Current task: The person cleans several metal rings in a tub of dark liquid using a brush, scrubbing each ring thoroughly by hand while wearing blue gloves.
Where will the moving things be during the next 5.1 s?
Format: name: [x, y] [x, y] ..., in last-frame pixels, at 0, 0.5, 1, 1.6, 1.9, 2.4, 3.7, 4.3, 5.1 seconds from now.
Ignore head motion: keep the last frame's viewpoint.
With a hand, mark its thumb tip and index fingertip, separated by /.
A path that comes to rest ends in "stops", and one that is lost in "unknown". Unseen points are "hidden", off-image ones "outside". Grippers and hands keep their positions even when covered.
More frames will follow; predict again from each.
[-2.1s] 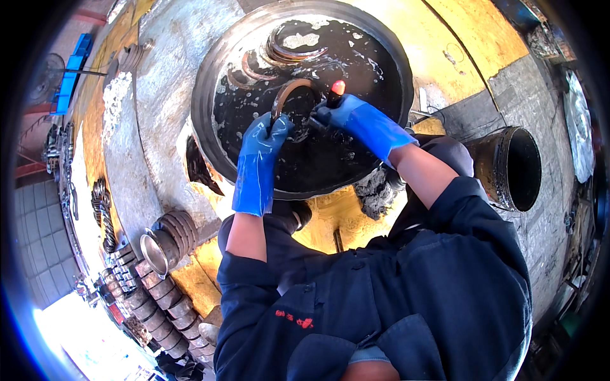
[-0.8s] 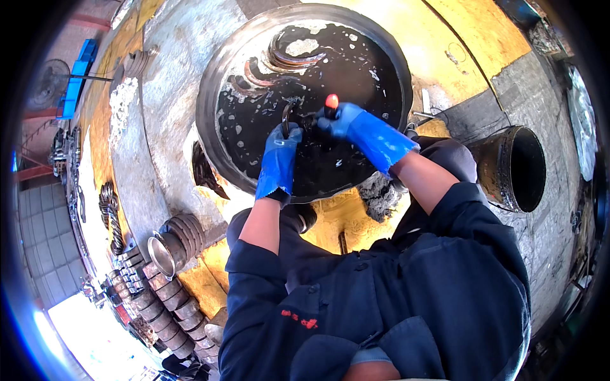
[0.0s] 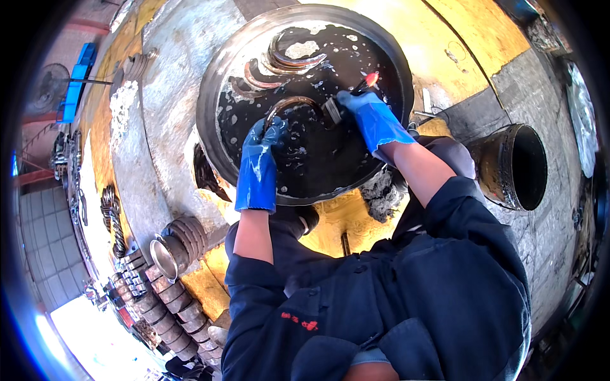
brush with red-tipped handle: [347, 99] [309, 104] [309, 102] [321, 103] [321, 98] [325, 112] [327, 114] [312, 114] [329, 99]
left hand: [298, 118]/[300, 112] [281, 120]/[285, 114] [277, 120]/[280, 115] [270, 120]/[274, 115] [273, 120]/[278, 113] [275, 119]/[275, 112] [286, 120]/[266, 100] [276, 125]/[278, 116] [271, 116]/[272, 108]
right hand: [359, 92]/[360, 91] [308, 110]/[306, 97] [308, 109]/[306, 99] [314, 115]/[311, 105] [315, 106]/[315, 96] [309, 126]/[307, 118] [327, 119]/[326, 110] [305, 119]/[294, 110] [322, 100]/[319, 98]

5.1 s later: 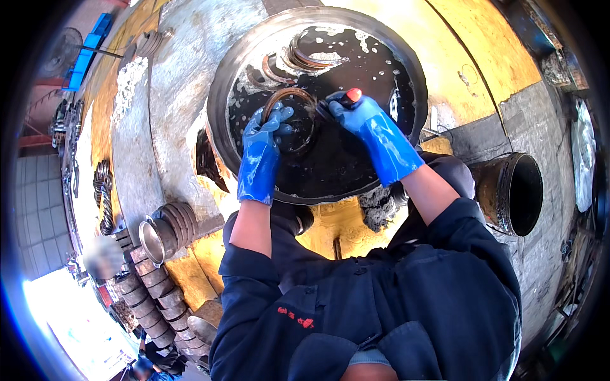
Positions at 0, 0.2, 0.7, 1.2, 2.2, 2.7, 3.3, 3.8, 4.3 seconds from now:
brush with red-tipped handle: [336, 105] [327, 134] [318, 112] [330, 114] [335, 118] [327, 126] [305, 116] [335, 117] [319, 115]
rusty metal ring: [291, 120] [284, 116] [298, 122] [294, 120] [280, 105] [310, 126] [293, 132] [289, 119] [290, 122]
left hand: [278, 115]/[279, 107] [272, 113]/[271, 104] [293, 120]/[293, 109] [284, 116]/[286, 106] [251, 109]/[253, 98] [311, 130]/[304, 104] [280, 119]/[283, 114] [277, 114]/[277, 107] [280, 118]/[281, 109]
right hand: [330, 105]/[327, 102] [327, 126]/[327, 129] [323, 119]/[314, 109] [322, 116]/[317, 114] [324, 115]/[326, 115] [335, 124]/[332, 113] [309, 125]/[301, 115] [332, 111]/[336, 113] [313, 122]/[309, 114]

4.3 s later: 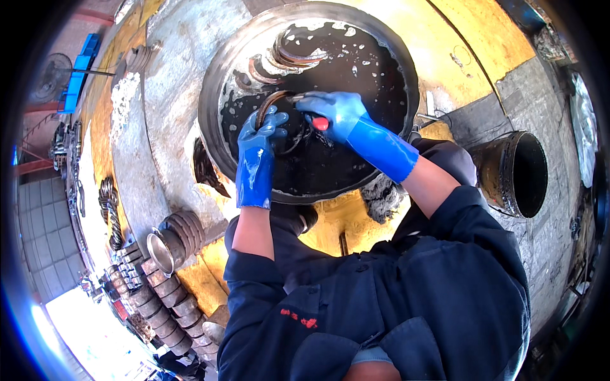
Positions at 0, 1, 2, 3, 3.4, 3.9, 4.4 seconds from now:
brush with red-tipped handle: [311, 111] [316, 116] [325, 93] [343, 95] [348, 80] stops
rusty metal ring: [283, 122] [270, 121] [286, 125] [285, 101] [268, 102] [280, 109] [166, 61]
left hand: [272, 118]/[273, 109] [259, 118]/[257, 111] [271, 116]/[272, 111] [277, 109]/[286, 102] [292, 127]/[293, 117] [303, 132]/[302, 119] [179, 68]/[170, 55]
right hand: [305, 119]/[300, 112] [310, 122]/[307, 120] [321, 98]/[319, 93] [334, 99]/[332, 90] [345, 81]/[345, 74] [341, 87]/[338, 82] [345, 85]/[341, 81]

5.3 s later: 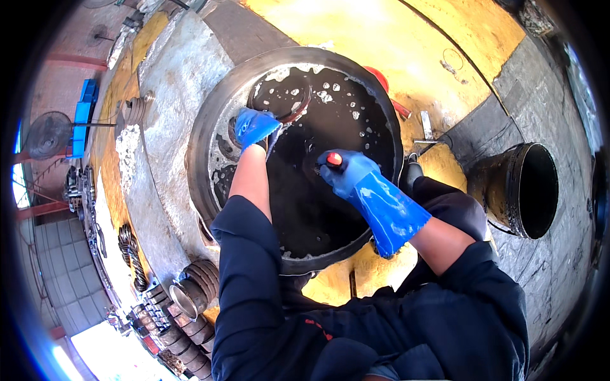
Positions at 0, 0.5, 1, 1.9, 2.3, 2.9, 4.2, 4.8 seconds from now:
brush with red-tipped handle: [330, 164] [335, 152] [288, 178] [317, 158] [323, 153] [317, 155] [313, 166] [307, 182]
large dark metal ring: [281, 97] [288, 149] [283, 206] [276, 194] [260, 185] [262, 173] [262, 197] [272, 197]
left hand: [270, 114]/[255, 117] [261, 159]/[262, 155] [284, 208]/[284, 194] [275, 200]/[272, 185] [259, 191]/[252, 179] [257, 191]/[252, 178] [256, 183]/[255, 172] [267, 183]/[267, 172]
right hand: [324, 169]/[325, 162] [333, 161]/[339, 156] [283, 183]/[279, 180] [311, 171]/[315, 167] [312, 161]/[312, 159] [309, 153]/[309, 153] [307, 170]/[310, 167] [305, 186]/[305, 174]

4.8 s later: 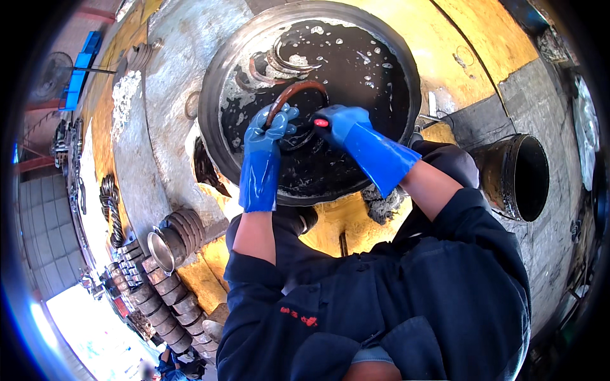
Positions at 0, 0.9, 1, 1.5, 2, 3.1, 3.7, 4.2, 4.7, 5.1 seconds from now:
brush with red-tipped handle: [318, 125] [315, 126] [308, 137] [298, 144] [334, 100] [322, 109] [322, 112] [295, 117] [325, 123] [325, 98]
large dark metal ring: [296, 114] [283, 141] [273, 135] [299, 120] [287, 122] [274, 105] [299, 121] [292, 131] [275, 116] [280, 120]
left hand: [282, 114]/[283, 105] [277, 126]/[278, 127] [278, 129]/[278, 130] [280, 129]/[279, 115] [271, 121]/[269, 112] [236, 123]/[240, 105] [297, 130]/[293, 118] [276, 123]/[276, 112] [256, 113]/[253, 104] [265, 115]/[261, 110]
right hand: [317, 127]/[317, 118] [308, 135]/[303, 133] [303, 147]/[297, 143] [295, 138]/[280, 127] [325, 106]/[324, 103] [312, 109]/[313, 114] [321, 115]/[318, 105] [295, 123]/[286, 114] [322, 117]/[324, 118] [321, 99]/[316, 94]

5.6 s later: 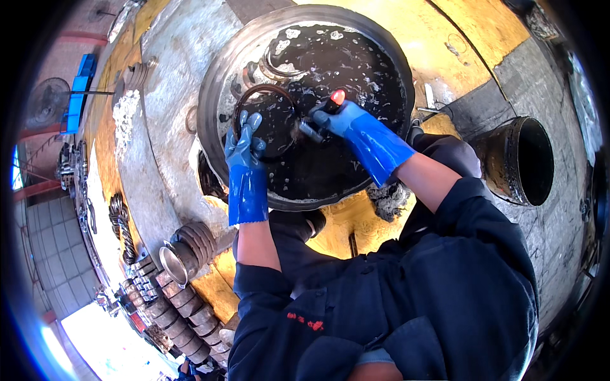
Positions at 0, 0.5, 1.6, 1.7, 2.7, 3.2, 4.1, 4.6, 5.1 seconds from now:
brush with red-tipped handle: [321, 116] [311, 125] [308, 139] [307, 138] [316, 114] [309, 92] [358, 135] [366, 130] [365, 136]
large dark metal ring: [267, 122] [267, 120] [290, 120] [289, 120] [277, 127] [288, 132] [279, 108] [287, 115] [258, 100]
left hand: [250, 122]/[246, 115] [250, 121]/[247, 114] [272, 125]/[272, 112] [271, 125]/[272, 112] [247, 129]/[250, 118] [262, 127]/[270, 118] [289, 126]/[294, 117] [313, 143]/[310, 140] [273, 133]/[272, 129]
right hand: [313, 118]/[312, 115] [310, 121]/[307, 121] [305, 133]/[302, 132] [303, 133]/[301, 133] [314, 118]/[307, 107] [311, 98]/[303, 94] [353, 140]/[352, 133] [358, 135]/[360, 128] [362, 136]/[362, 129]

